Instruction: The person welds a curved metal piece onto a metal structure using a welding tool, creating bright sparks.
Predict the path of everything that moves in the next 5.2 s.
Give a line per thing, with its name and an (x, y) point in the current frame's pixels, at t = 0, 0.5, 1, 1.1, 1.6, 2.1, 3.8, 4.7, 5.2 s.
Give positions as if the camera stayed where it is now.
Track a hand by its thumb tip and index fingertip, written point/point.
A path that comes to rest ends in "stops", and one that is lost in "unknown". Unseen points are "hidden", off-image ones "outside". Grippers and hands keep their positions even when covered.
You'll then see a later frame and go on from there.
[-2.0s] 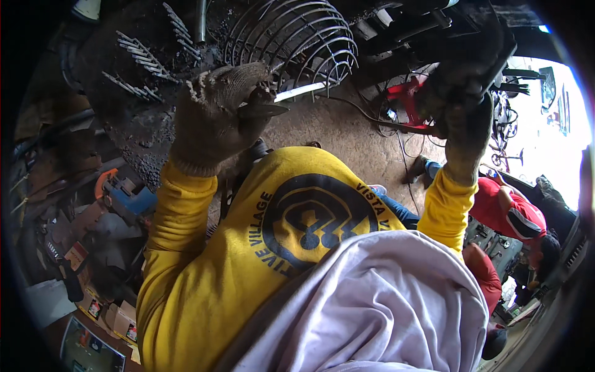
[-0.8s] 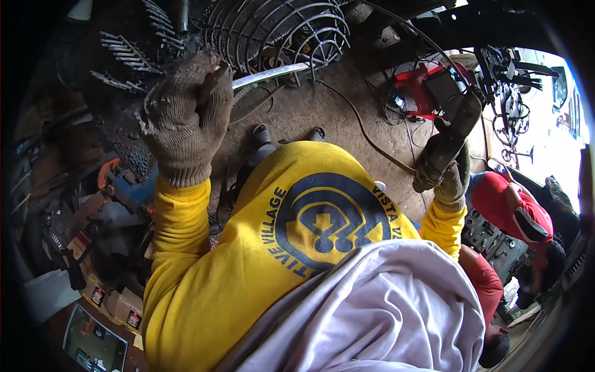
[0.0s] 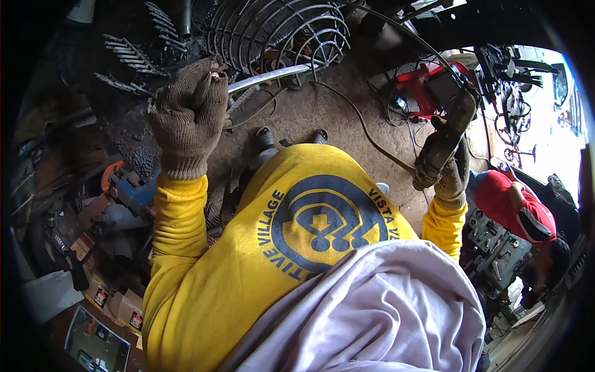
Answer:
welding electrode holder with rod: (448, 136) (462, 146) (475, 147) (478, 150) (482, 153) (479, 157) (490, 158) (469, 159) (471, 156)
pointed steel chipping hammer: (246, 83) (246, 84) (246, 85) (246, 84) (246, 83) (255, 83) stops
left hand: (222, 75)/(214, 63) (225, 79)/(216, 66) (226, 79)/(219, 65) (226, 77)/(217, 62) (226, 78)/(219, 65) (238, 88)/(228, 67) (243, 79)/(237, 65) (237, 89)/(237, 72) (236, 89)/(242, 73)
right hand: (445, 161)/(440, 125) (457, 170)/(446, 130) (469, 172)/(462, 132) (472, 177)/(463, 135) (480, 186)/(472, 138) (479, 195)/(478, 147) (485, 186)/(483, 150) (474, 184)/(471, 139) (469, 176)/(469, 142)

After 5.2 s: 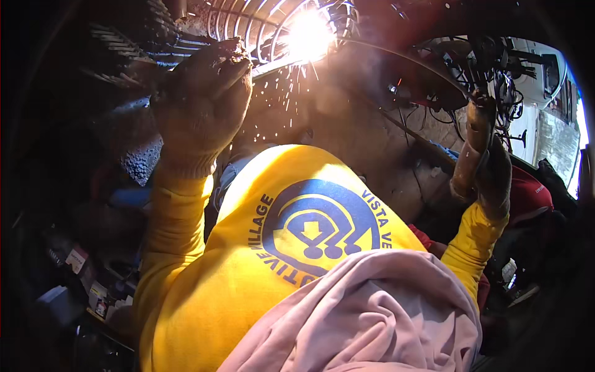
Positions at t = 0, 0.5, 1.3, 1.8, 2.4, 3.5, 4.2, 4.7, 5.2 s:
welding electrode holder with rod: (476, 144) (480, 146) (474, 145) (470, 141) (472, 144) (468, 143) (482, 143) (477, 143) (446, 130)
pointed steel chipping hammer: (265, 69) (262, 70) (257, 69) (259, 68) (260, 69) (261, 71) (262, 73) (261, 68) (245, 108)
left hand: (241, 74)/(251, 56) (244, 64)/(236, 49) (238, 73)/(240, 60) (239, 70)/(238, 54) (240, 68)/(234, 53) (238, 80)/(242, 65) (242, 71)/(236, 56) (241, 62)/(234, 50) (193, 106)/(187, 89)
right hand: (476, 163)/(473, 130) (480, 169)/(470, 133) (480, 169)/(471, 127) (474, 165)/(470, 123) (477, 164)/(469, 127) (472, 164)/(468, 126) (480, 160)/(470, 129) (477, 167)/(468, 129) (447, 148)/(438, 114)

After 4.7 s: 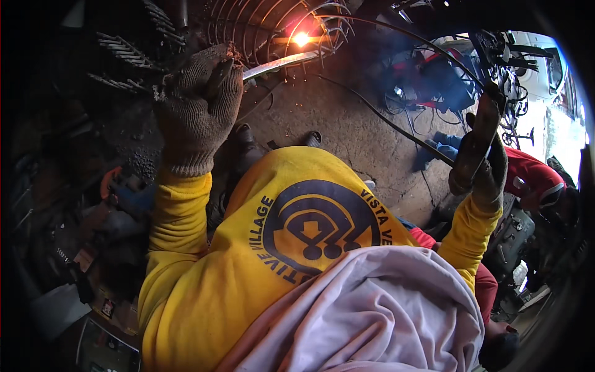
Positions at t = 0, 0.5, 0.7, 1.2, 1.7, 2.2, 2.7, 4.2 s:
welding electrode holder with rod: (480, 138) (449, 127) (424, 126) (395, 124) (423, 124) (435, 106) (436, 101) (445, 97)
pointed steel chipping hammer: (258, 71) (241, 109) (233, 129) (253, 142) (255, 105) (309, 96) (321, 101) (300, 95)
left hand: (238, 66)/(231, 55) (192, 107)/(187, 92) (190, 140)/(182, 132) (220, 150)/(212, 145) (222, 120)/(209, 112) (291, 120)/(269, 119) (311, 127)/(287, 120) (280, 119)/(258, 114)
right hand: (480, 162)/(471, 124) (450, 145)/(441, 111) (429, 145)/(417, 117) (398, 147)/(393, 116) (421, 148)/(420, 115) (436, 128)/(429, 91) (442, 124)/(428, 86) (451, 122)/(431, 79)

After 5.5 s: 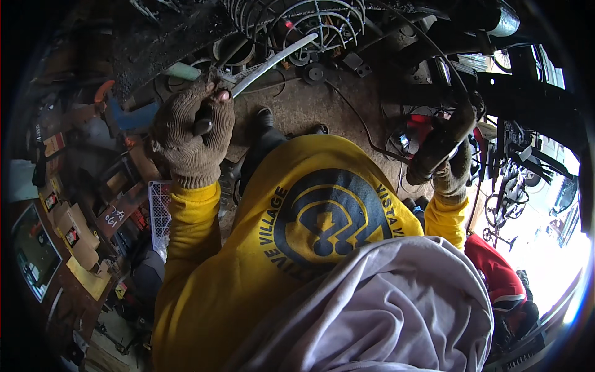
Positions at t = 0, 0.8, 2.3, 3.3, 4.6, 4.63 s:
welding electrode holder with rod: (446, 139) (465, 137) (477, 147) (491, 154) (482, 150) (482, 150)
pointed steel chipping hammer: (249, 79) (258, 86) (266, 89) (297, 94) (262, 88) (262, 87)
left hand: (221, 90)/(206, 83) (243, 104)/(231, 101) (248, 113)/(237, 106) (290, 146)/(291, 139) (249, 115)/(236, 104) (249, 115)/(235, 104)
right hand: (436, 166)/(441, 116) (449, 171)/(456, 131) (475, 175)/(475, 132) (484, 178)/(479, 147) (477, 175)/(477, 135) (477, 176)/(478, 135)

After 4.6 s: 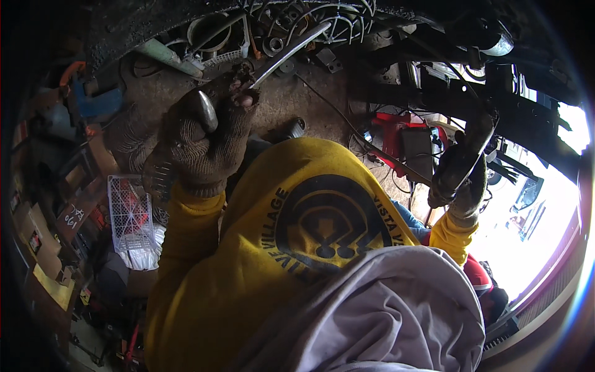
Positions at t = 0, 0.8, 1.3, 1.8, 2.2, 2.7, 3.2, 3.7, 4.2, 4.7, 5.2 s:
welding electrode holder with rod: (465, 154) (458, 158) (451, 158) (452, 154) (452, 155) (456, 154) (443, 156) (443, 149) (443, 145) (442, 141) (447, 138)
pointed steel chipping hammer: (266, 71) (253, 80) (270, 51) (261, 44) (262, 44) (262, 45) (255, 42) (258, 44) stops
left hand: (246, 100)/(231, 86) (209, 116)/(198, 89) (244, 63)/(232, 42) (232, 48)/(216, 31) (237, 53)/(221, 30) (228, 45)/(220, 29) (217, 44)/(208, 25) (224, 49)/(215, 33) (226, 50)/(214, 33) (233, 52)/(219, 37) (228, 51)/(215, 35)
right hand: (461, 177)/(460, 140) (456, 183)/(457, 143) (450, 184)/(450, 141) (451, 180)/(450, 139) (451, 178)/(451, 137) (457, 180)/(453, 137) (447, 185)/(444, 139) (444, 170)/(450, 135) (442, 169)/(444, 134) (440, 166)/(443, 130) (453, 171)/(452, 128)

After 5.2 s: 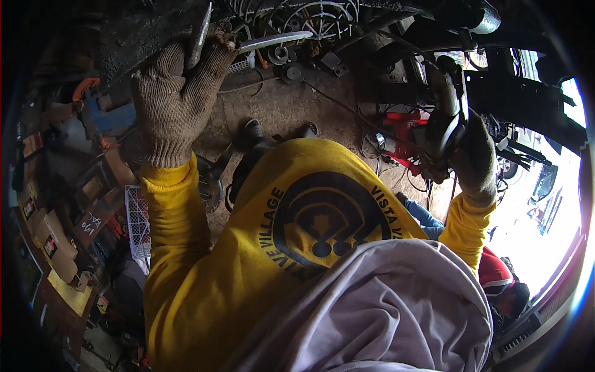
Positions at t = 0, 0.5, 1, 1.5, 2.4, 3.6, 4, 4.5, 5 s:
welding electrode holder with rod: (445, 115) (460, 101) (465, 95) (485, 80) (476, 71) (482, 80) (477, 82) (469, 89) (490, 95)
pointed steel chipping hammer: (253, 45) (253, 44) (253, 44) (254, 45) (253, 45) (252, 49) (246, 54) (219, 58) (219, 62)
left hand: (226, 52)/(214, 40) (173, 62)/(221, 26) (231, 63)/(213, 20) (229, 55)/(232, 33) (224, 61)/(232, 35) (218, 61)/(233, 43) (223, 61)/(226, 44) (218, 73)/(217, 48) (207, 81)/(206, 56)
right hand: (455, 146)/(450, 106) (466, 135)/(463, 116) (476, 116)/(464, 83) (493, 106)/(483, 78) (488, 98)/(478, 65) (490, 111)/(480, 85) (491, 101)/(470, 85) (489, 113)/(473, 79) (503, 129)/(492, 86)

